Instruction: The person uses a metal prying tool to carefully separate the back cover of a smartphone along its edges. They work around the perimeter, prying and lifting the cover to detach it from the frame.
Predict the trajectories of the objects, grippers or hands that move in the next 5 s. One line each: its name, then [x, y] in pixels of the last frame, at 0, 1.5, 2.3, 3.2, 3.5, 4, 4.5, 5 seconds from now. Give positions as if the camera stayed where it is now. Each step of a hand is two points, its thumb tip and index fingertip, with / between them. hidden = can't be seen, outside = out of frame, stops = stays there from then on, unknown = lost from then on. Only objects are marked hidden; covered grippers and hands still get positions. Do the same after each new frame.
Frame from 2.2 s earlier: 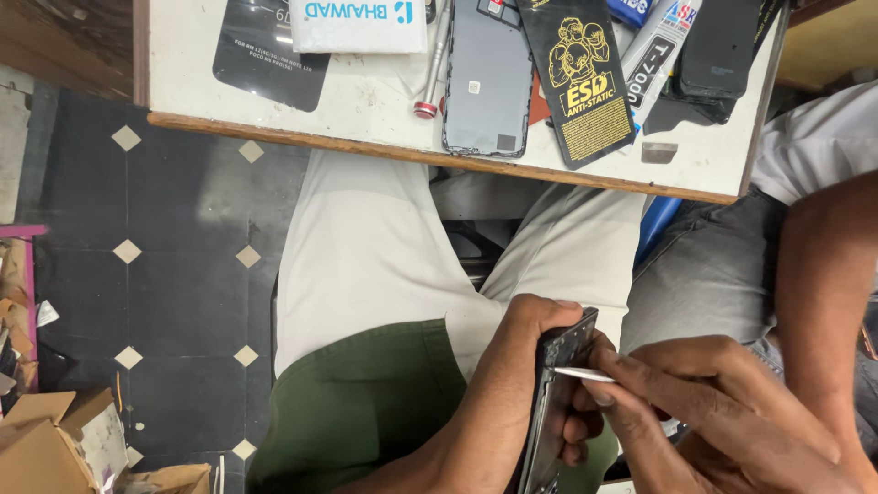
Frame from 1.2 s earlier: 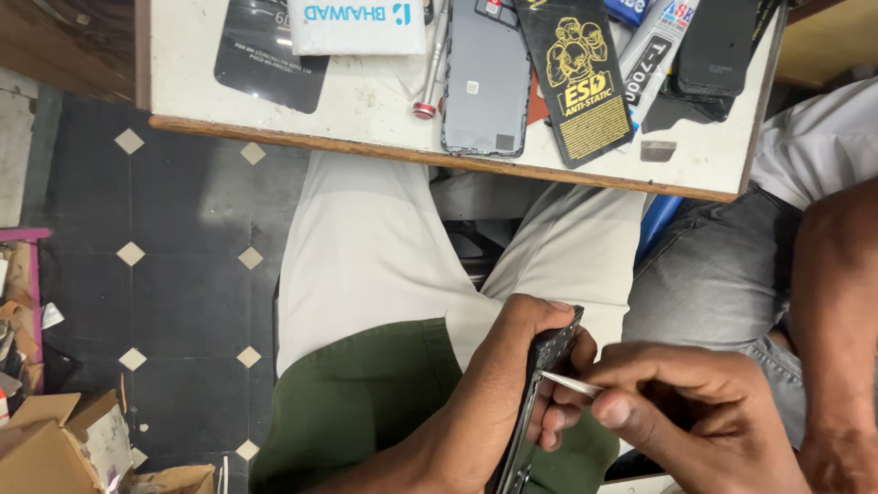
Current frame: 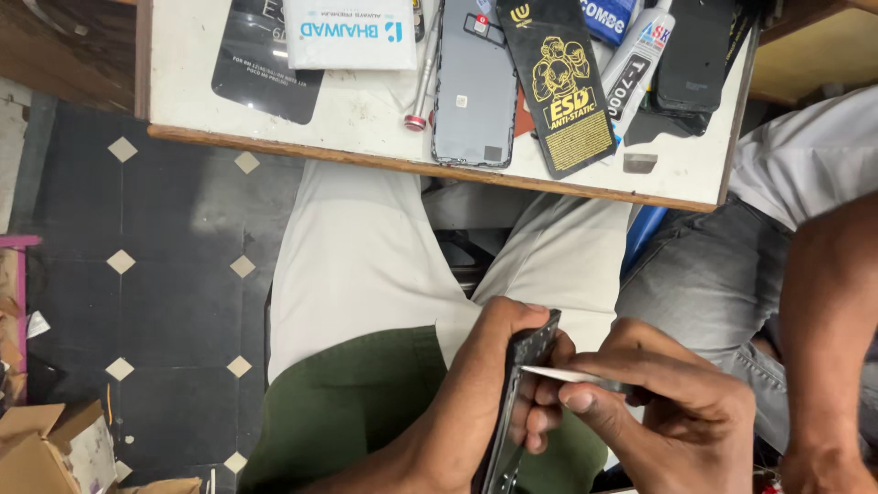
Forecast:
black smartphone: [519, 406] [505, 389] [505, 401] [515, 388] [517, 390] [526, 390] [530, 406] [493, 377]
metal prying tool: [582, 377] [550, 350] [555, 369] [559, 362] [567, 356] [583, 355] [608, 335] [586, 316]
left hand: [529, 305]/[559, 368] [502, 286]/[544, 335] [507, 293]/[543, 340] [507, 281]/[550, 340] [517, 284]/[557, 338] [530, 293]/[565, 336] [521, 310]/[574, 363] [469, 284]/[528, 338]
right hand: [567, 396]/[567, 366] [554, 357]/[564, 330] [547, 378]/[563, 336] [556, 380]/[553, 356] [564, 365]/[575, 335] [586, 366]/[572, 342] [615, 346]/[645, 340] [603, 341]/[592, 277]

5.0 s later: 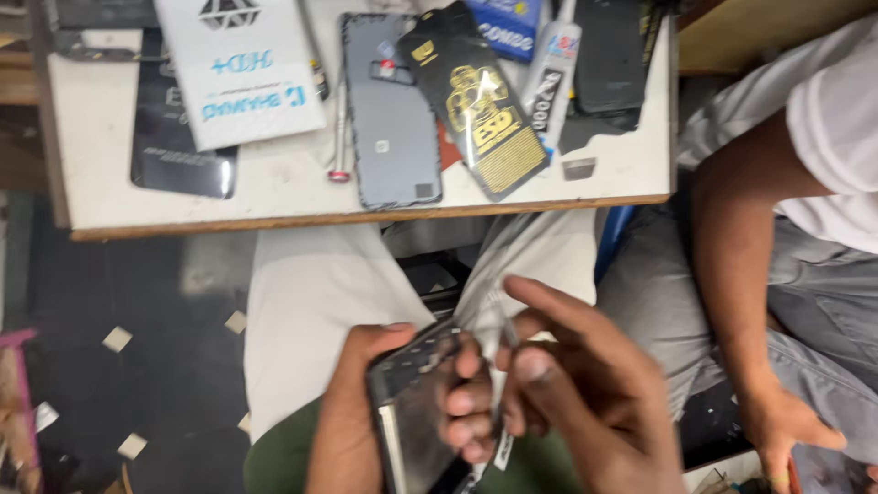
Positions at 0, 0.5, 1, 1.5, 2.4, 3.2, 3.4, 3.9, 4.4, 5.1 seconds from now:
black smartphone: [428, 419] [379, 346] hidden hidden [335, 387] [323, 382] [405, 324] [342, 347] [325, 356] [326, 367]
metal prying tool: [513, 340] hidden hidden hidden hidden [498, 413] [513, 376] hidden hidden hidden
left hand: [395, 327]/[459, 372] [342, 301]/[416, 339] [262, 375]/[247, 384] [251, 353]/[261, 342] [195, 326]/[330, 291] outside [261, 406]/[224, 407] [304, 361]/[331, 279] [288, 371]/[308, 284] [282, 384]/[295, 298]
right hand: [531, 365]/[516, 300] [485, 342]/[473, 338] [319, 391]/[295, 401] [239, 414]/[226, 417] [433, 412]/[438, 416] [461, 429]/[433, 402] [466, 378]/[451, 364] [432, 397]/[447, 342] [422, 387]/[458, 300] [426, 382]/[468, 311]

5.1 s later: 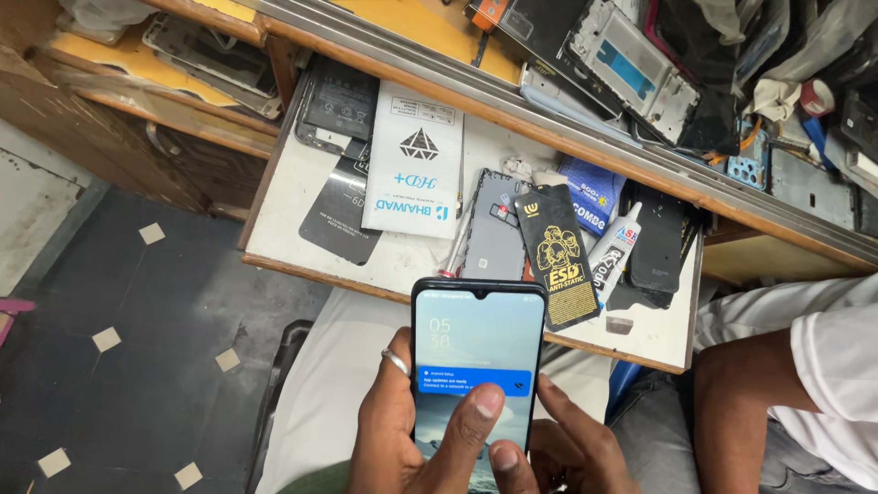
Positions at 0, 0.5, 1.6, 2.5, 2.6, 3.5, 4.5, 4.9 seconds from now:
black smartphone: [473, 391] [450, 351] [426, 155] [465, 151] stops
grey phone back cover: [495, 236] [495, 236] [495, 236] [510, 248] [507, 255] [523, 254] [431, 380] [485, 385]
black and gold ESD packet: [556, 257] [556, 257] [556, 257] [556, 257] [556, 257] [556, 257] [556, 257] [649, 234]
small SIM card tray: [503, 214] [503, 214] [503, 214] [531, 210] [527, 216] hidden [500, 209] [500, 209]
left hand: [495, 383]/[475, 329] [451, 347]/[445, 291] [400, 163]/[377, 132] [441, 229]/[417, 208] [455, 250]/[427, 238] [482, 290]/[476, 274] [349, 327]/[439, 328] [398, 332]/[483, 322]
right hand: [510, 439]/[556, 386] [482, 388]/[501, 333] [518, 295]/[532, 315] [515, 310]/[506, 325] [511, 316]/[502, 332] [502, 338]/[488, 328] [534, 316]/[598, 287] [641, 276]/[688, 268]

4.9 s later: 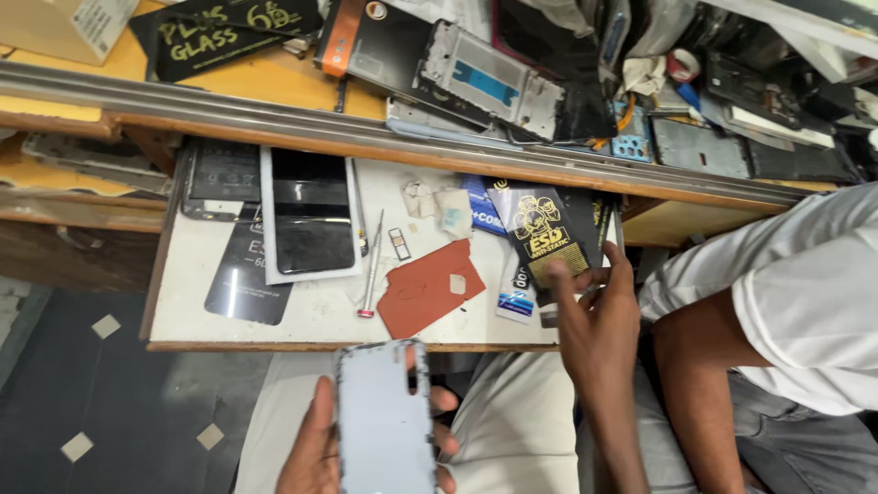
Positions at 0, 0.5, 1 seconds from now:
metal prying tool: hidden [552, 411] [465, 427]
grey phone back cover: [386, 432] [424, 437] [451, 447]
black and gold ESD packet: [539, 231] [499, 233] [499, 233]
left hand: [322, 387]/[409, 353] [353, 398]/[430, 339] [354, 416]/[454, 349]
right hand: [554, 267]/[602, 247] [560, 415]/[547, 372] [466, 447]/[477, 420]

